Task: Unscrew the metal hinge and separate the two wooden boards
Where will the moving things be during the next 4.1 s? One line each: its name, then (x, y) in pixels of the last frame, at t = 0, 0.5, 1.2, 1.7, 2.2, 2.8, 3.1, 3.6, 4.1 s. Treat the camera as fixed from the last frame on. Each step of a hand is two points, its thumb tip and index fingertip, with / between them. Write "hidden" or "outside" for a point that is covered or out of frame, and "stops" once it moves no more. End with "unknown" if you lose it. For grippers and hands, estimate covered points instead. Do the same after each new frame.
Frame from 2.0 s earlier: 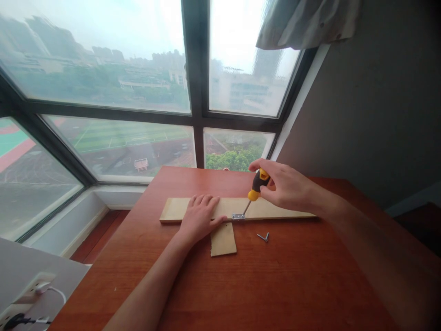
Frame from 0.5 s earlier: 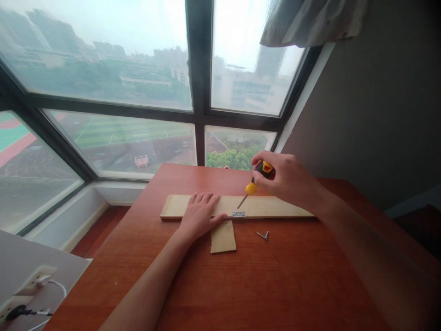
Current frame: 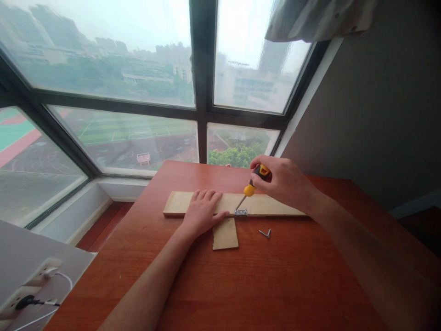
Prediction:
right hand: (254, 175)/(251, 171) (247, 171)/(258, 174) (246, 172)/(247, 172) (250, 172)/(245, 169) (249, 171)/(244, 165) (250, 176)/(242, 166) (245, 169)/(248, 173) (247, 170)/(245, 169) (250, 175)/(242, 168)

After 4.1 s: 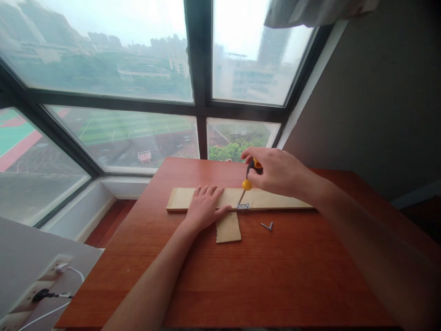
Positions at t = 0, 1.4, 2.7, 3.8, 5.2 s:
yellow and black screwdriver: (247, 184) (245, 181) (247, 182) (248, 182) (275, 184)
left hand: (229, 206)/(224, 190) (230, 205)/(225, 190) (229, 206)/(225, 189) (229, 205)/(225, 189) (237, 204)/(239, 204)
right hand: (251, 169)/(243, 162) (246, 168)/(243, 158) (247, 168)/(243, 152) (244, 162)/(248, 159) (291, 172)/(284, 161)

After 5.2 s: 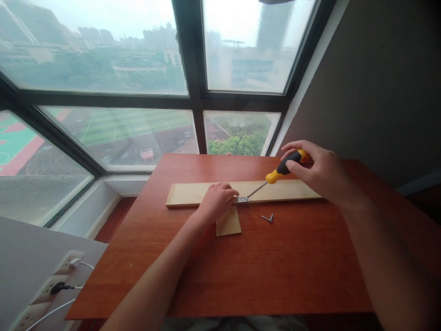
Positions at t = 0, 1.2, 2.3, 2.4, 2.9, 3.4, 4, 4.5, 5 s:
yellow and black screwdriver: (274, 177) (280, 186) (286, 186) (286, 187) (287, 187) (282, 180) (278, 180) (267, 177) (262, 175)
silver screw: (237, 197) (265, 216) (263, 228) stops
left hand: (236, 198)/(239, 198) (262, 213)/(262, 215) (245, 200)/(247, 198) (245, 199)/(248, 199) (245, 198)/(248, 198) (246, 197)/(249, 198) (246, 197)/(249, 198) (245, 197)/(249, 198) (243, 200)/(245, 199)
right hand: (289, 163)/(282, 152) (299, 181)/(298, 182) (309, 181)/(308, 182) (309, 181)/(309, 182) (307, 174)/(306, 173) (300, 166)/(300, 165) (294, 165)/(295, 164) (270, 161)/(277, 157) (264, 158)/(266, 156)

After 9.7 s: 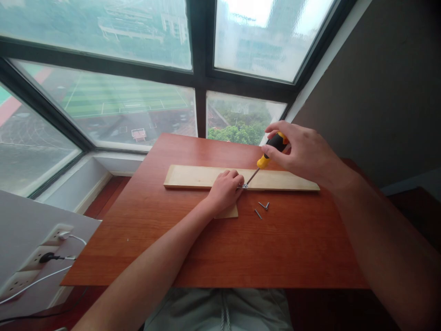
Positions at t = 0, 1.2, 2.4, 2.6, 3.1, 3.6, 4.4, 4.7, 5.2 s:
yellow and black screwdriver: (263, 161) (263, 160) (286, 166) (282, 171) (276, 174) stops
left hand: (241, 188)/(241, 187) (242, 184)/(246, 184) (247, 185)/(245, 185) (247, 184)/(245, 183) (241, 183)/(243, 182) (242, 182)/(243, 183) (238, 179)/(240, 179) stops
right hand: (267, 149)/(265, 135) (271, 147)/(263, 131) (308, 157)/(308, 155) (303, 168)/(304, 167) (294, 172)/(294, 172) stops

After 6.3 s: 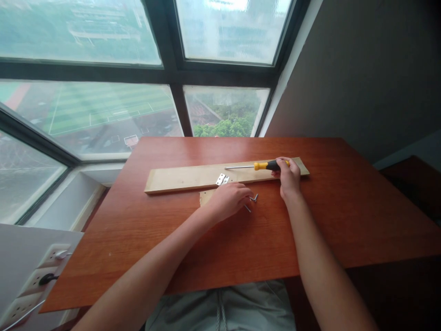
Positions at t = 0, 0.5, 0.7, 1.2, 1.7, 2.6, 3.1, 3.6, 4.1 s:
yellow and black screwdriver: (260, 165) (261, 166) (261, 167) (261, 166) (261, 166) (260, 166) (260, 162) (264, 156) (261, 162)
long wooden board: (227, 175) (227, 175) (227, 175) (227, 175) (227, 175) (227, 175) (227, 175) (232, 175) (207, 169)
metal hinge: (223, 180) (224, 182) (224, 181) (226, 181) (228, 184) (233, 192) (229, 193) stops
left hand: (248, 198)/(254, 199) (221, 178)/(224, 177) (221, 180)/(220, 178) (226, 185)/(226, 183) (227, 186)/(228, 184) (232, 190)/(233, 191) (223, 180)/(226, 179) (225, 181)/(220, 167) (200, 173)/(194, 161)
right hand: (278, 159)/(278, 160) (278, 159)/(278, 160) (278, 159)/(278, 160) (278, 160)/(278, 161) (278, 160)/(278, 161) (278, 159)/(278, 161) (280, 159)/(280, 162) (268, 166)/(262, 162) (259, 163)/(259, 169)

